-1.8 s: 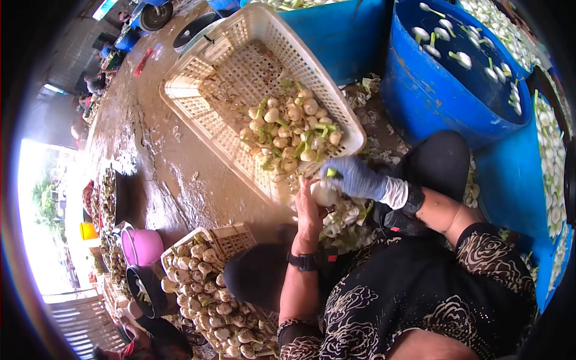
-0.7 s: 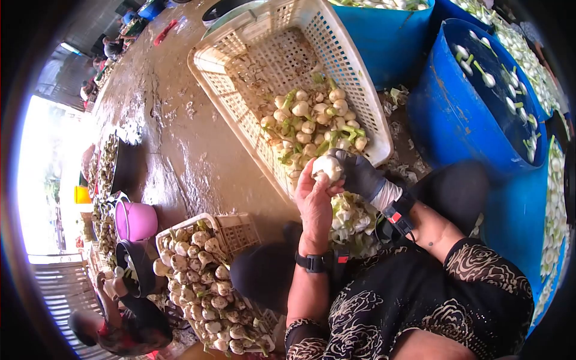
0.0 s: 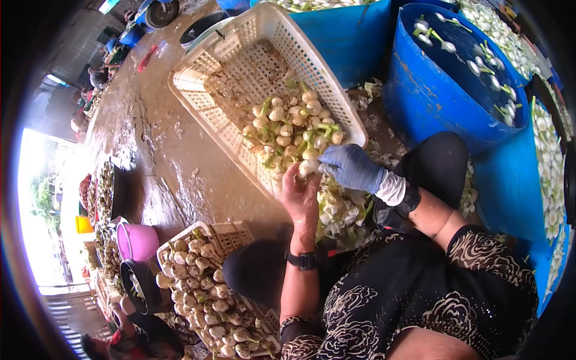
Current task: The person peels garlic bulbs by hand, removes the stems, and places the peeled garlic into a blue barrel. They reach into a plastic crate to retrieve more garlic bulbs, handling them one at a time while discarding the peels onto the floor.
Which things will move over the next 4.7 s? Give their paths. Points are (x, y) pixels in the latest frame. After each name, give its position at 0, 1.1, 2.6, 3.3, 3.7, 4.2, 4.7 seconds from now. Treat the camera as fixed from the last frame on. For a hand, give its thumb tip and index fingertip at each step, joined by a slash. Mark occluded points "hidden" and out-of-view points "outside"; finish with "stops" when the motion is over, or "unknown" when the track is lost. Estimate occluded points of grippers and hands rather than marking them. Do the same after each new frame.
garlic bulb with green stem: (309, 168) (310, 170) (314, 181) (320, 185) (315, 177) stops
left hand: (316, 175)/(298, 162) (310, 176)/(301, 162) (316, 185)/(310, 168) (320, 180)/(305, 168) (328, 177)/(312, 165) (329, 187)/(317, 165) (327, 184)/(314, 167)
right hand: (321, 167)/(325, 162) (336, 150)/(341, 158) (317, 169)/(326, 169) (330, 174)/(328, 161) (329, 170)/(329, 162) (346, 172)/(342, 160) (336, 172)/(331, 166)

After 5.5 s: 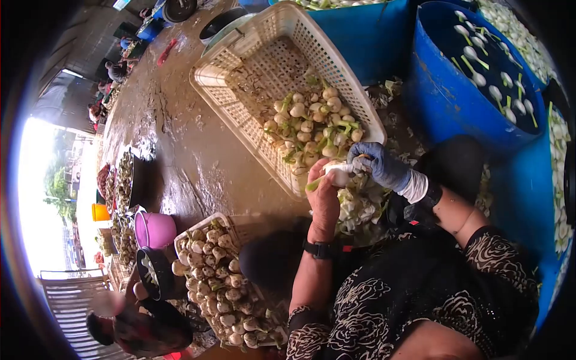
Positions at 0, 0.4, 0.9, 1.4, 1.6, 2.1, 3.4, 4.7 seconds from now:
garlic bulb with green stem: (337, 175) (313, 182) (355, 193) (333, 21) hidden hidden hidden hidden
strip of white garlic peel: (357, 166) (374, 161) hidden hidden hidden hidden hidden hidden
left hand: (331, 172)/(327, 159) (314, 175)/(313, 169) (351, 189)/(361, 184) (371, 188)/(372, 188) (366, 183)/(364, 175) (347, 167)/(349, 165) (339, 173)/(325, 151) (336, 163)/(313, 153)
right hand: (353, 162)/(352, 163) (390, 151)/(379, 159) (368, 175)/(354, 165) (354, 47)/(349, 55) (320, 77)/(320, 67) (326, 116)/(323, 109) (340, 150)/(336, 147) (345, 149)/(339, 145)

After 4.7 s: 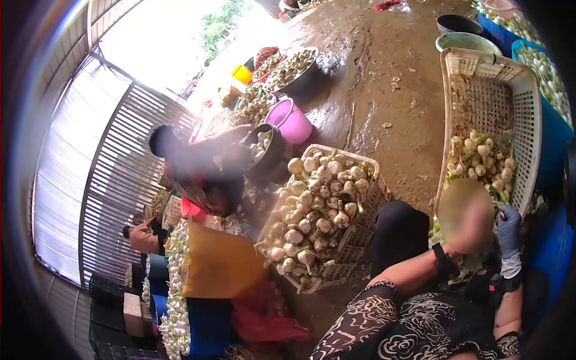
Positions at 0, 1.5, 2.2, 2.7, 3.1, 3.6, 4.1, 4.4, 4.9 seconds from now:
garlic bulb with green stem: hidden (470, 166) (462, 163) (315, 34) (285, 10) outside (260, 3) (239, 14) (236, 18)
left hand: (490, 217)/(487, 195) (463, 144)/(465, 147) (444, 149)/(456, 153) (291, 25)/(325, 34) outside/(295, 6) outside (258, 4)/(264, 5) (235, 17)/(241, 14) (232, 16)/(242, 18)
right hand: (501, 215)/(500, 208) (483, 177)/(480, 180) (479, 158)/(485, 173) (339, 24)/(345, 32) outside outside outside/(266, 1) (240, 4)/(246, 10) (233, 10)/(242, 16)

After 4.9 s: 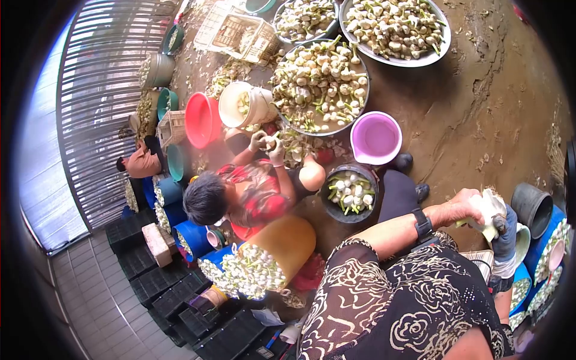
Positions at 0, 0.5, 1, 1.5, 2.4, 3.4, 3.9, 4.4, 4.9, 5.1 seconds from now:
garlic bulb with green stem: (482, 210) (449, 185) (451, 130) (464, 162) (463, 213) (412, 329) (428, 332) (430, 346) (435, 351) (437, 354)
large white garlic peel: (494, 209) (515, 201) (468, 134) (442, 143) stops
left hand: (482, 222)/(485, 206) (446, 185)/(462, 184) (451, 128)/(460, 125) (462, 141)/(467, 149) (482, 206)/(480, 205) (469, 258)/(471, 250) (488, 271)/(486, 266) (496, 271)/(494, 267) (467, 303)/(467, 298) (463, 307)/(462, 303)
right hand: (500, 217)/(491, 200) (526, 210)/(522, 200) (492, 185)/(494, 178) (460, 175)/(455, 180) (464, 223)/(468, 220) (404, 332)/(405, 330) (421, 337)/(422, 334) (424, 348)/(425, 347) (430, 355)/(431, 354) (434, 357)/(434, 356)

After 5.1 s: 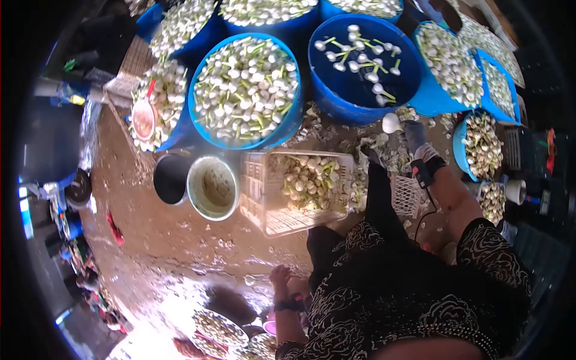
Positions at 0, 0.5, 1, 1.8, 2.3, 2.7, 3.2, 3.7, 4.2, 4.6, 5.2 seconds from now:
garlic bulb with green stem: hidden hidden hidden (326, 166) (386, 185) (401, 206) (370, 207) (354, 208) (355, 208) (354, 202) (354, 203)
left hand: (283, 267)/(283, 266) (345, 217)/(346, 215) (322, 203)/(323, 201) (351, 207)/(350, 204) (383, 197)/(379, 192) (404, 214)/(391, 204) (376, 206)/(366, 208) (357, 207)/(349, 210) (360, 206)/(352, 210) (359, 204)/(352, 208) (360, 202)/(352, 204)
right hand: (401, 121)/(400, 124) (369, 127)/(369, 131) (308, 191)/(297, 193) (333, 162)/(322, 163) (394, 176)/(391, 179) (406, 200)/(404, 201) (372, 201)/(368, 201) (356, 204)/(353, 206) (356, 202)/(354, 202) (351, 191)/(352, 191) (358, 194)/(357, 194)

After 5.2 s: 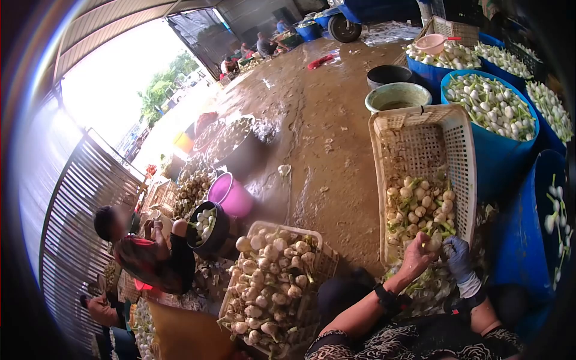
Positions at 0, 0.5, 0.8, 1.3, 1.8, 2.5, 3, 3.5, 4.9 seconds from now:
garlic bulb with green stem: (432, 244) (433, 245) (436, 244) (431, 236) (434, 245) (436, 247) (436, 248) (424, 236) (431, 251)
left hand: (434, 253)/(431, 239) (431, 253)/(427, 239) (435, 249)/(431, 237) (428, 234)/(431, 232) (440, 242)/(437, 242) (437, 250)/(443, 235) (445, 251)/(441, 241) (417, 231)/(426, 224) (433, 246)/(428, 246)
right hand: (448, 246)/(446, 245) (445, 247)/(443, 247) (452, 242)/(450, 241) (445, 249)/(444, 241) (443, 259)/(440, 251) (441, 255)/(442, 249) (447, 252)/(446, 250) (435, 268)/(439, 263) (437, 258)/(441, 258)

